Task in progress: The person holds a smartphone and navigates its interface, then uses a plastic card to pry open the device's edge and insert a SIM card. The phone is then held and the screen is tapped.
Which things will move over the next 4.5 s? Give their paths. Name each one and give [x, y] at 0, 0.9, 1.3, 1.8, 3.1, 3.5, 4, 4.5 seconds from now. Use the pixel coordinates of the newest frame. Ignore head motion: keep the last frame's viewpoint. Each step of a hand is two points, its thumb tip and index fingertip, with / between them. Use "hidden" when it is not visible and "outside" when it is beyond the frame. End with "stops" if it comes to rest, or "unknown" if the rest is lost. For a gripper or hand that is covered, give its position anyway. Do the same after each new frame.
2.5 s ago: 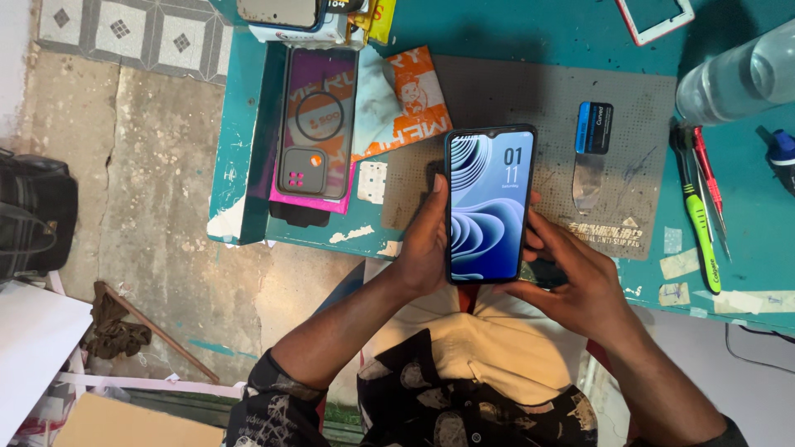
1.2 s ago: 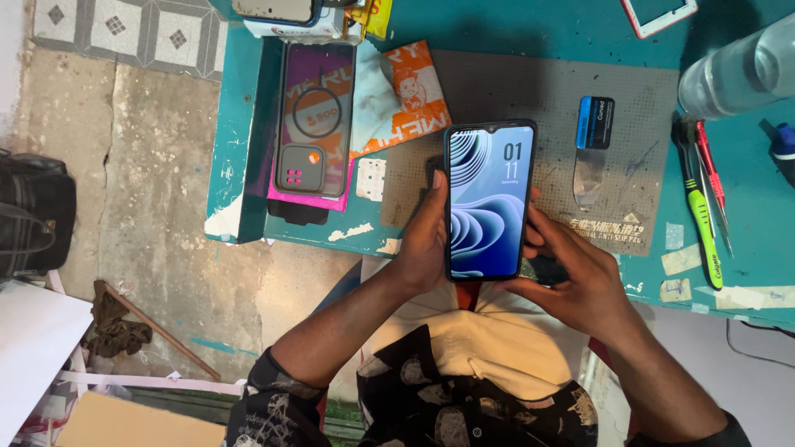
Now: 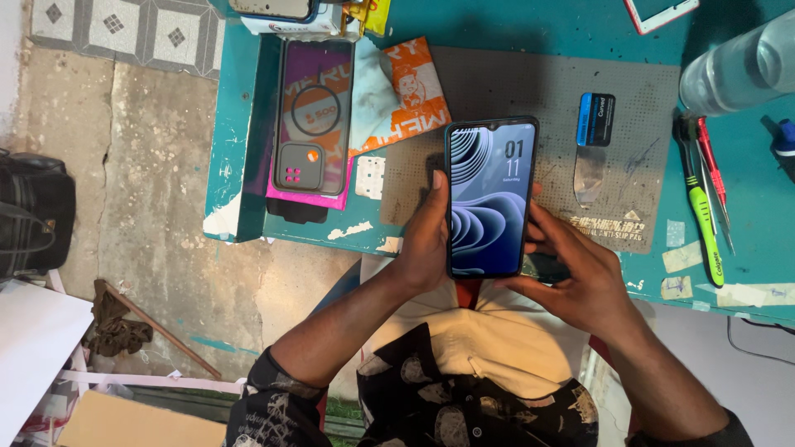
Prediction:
left hand: [433, 168]/[521, 177] [480, 221]/[516, 167] [499, 254]/[508, 167] [452, 181]/[523, 171] [441, 174]/[530, 181] [440, 172]/[528, 190] [440, 171]/[523, 187] [442, 170]/[527, 183]
right hand: [502, 291]/[528, 203] [507, 288]/[542, 194] [509, 285]/[542, 196] [510, 286]/[543, 196] [507, 288]/[540, 197] [508, 291]/[544, 198] [510, 298]/[548, 210] [489, 314]/[490, 266]

